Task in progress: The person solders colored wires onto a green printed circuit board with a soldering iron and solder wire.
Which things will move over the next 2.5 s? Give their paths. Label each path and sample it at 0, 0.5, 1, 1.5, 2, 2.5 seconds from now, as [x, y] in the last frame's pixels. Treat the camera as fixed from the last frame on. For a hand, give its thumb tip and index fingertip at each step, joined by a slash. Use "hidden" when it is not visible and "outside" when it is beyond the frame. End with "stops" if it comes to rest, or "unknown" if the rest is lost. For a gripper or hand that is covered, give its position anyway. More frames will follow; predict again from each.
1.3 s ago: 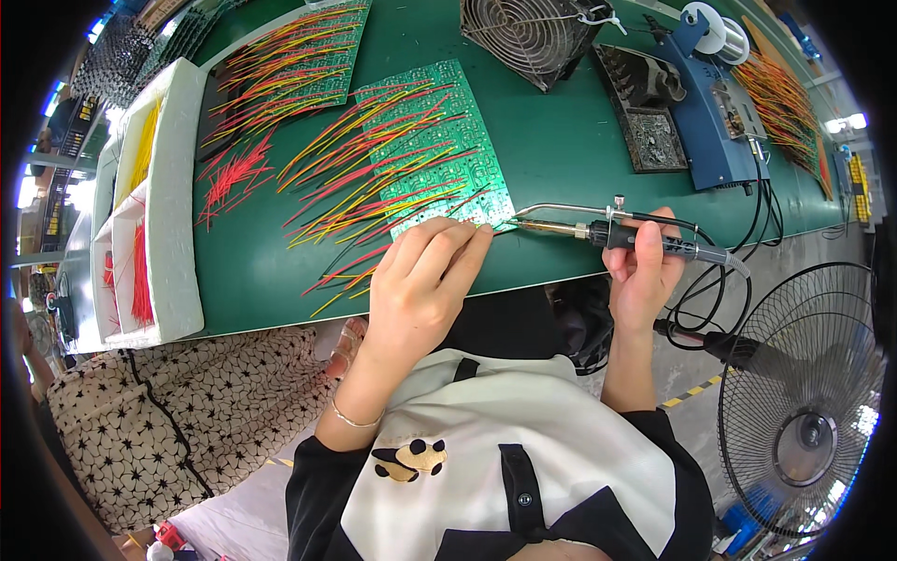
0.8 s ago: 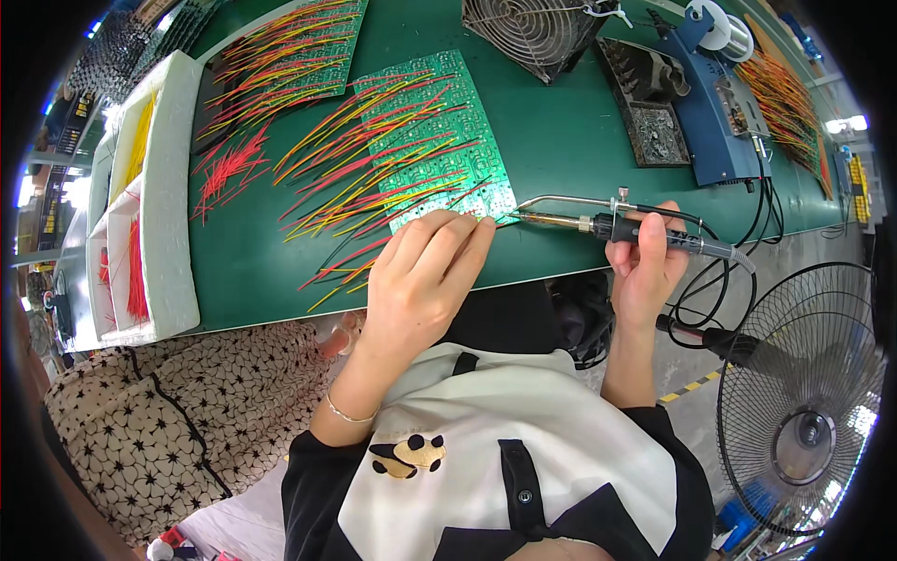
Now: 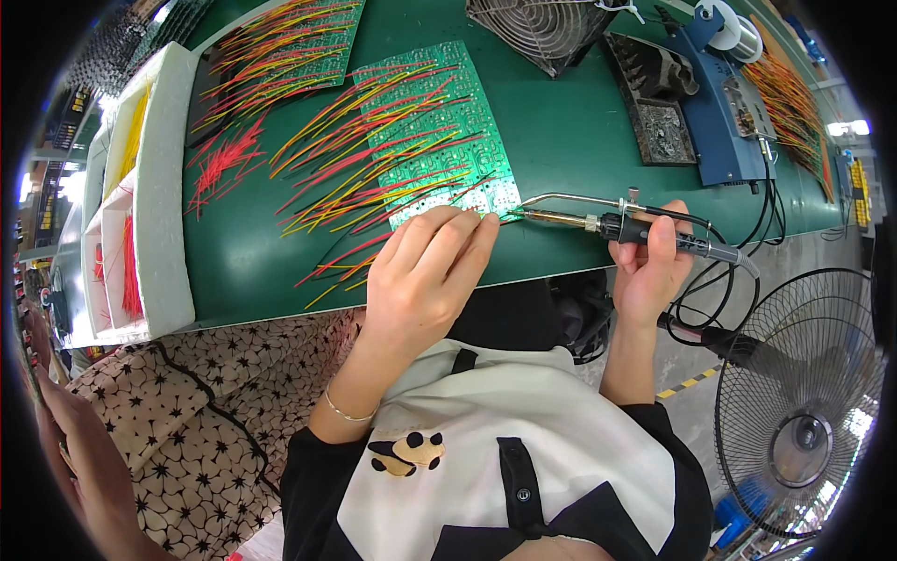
soldering iron with solder feed tube: [624, 229] [626, 231] [627, 234] [628, 240] [645, 241] [663, 208]
left hand: [465, 247]/[490, 223] [461, 253]/[486, 220] [460, 245]/[481, 222] [461, 241]/[480, 223] [463, 245]/[483, 227] [443, 242]/[461, 207]
right hand: [665, 218]/[652, 232] [667, 220]/[654, 237] [668, 225]/[655, 238] [666, 231]/[652, 242] [685, 235]/[666, 246] [707, 213]/[681, 212]

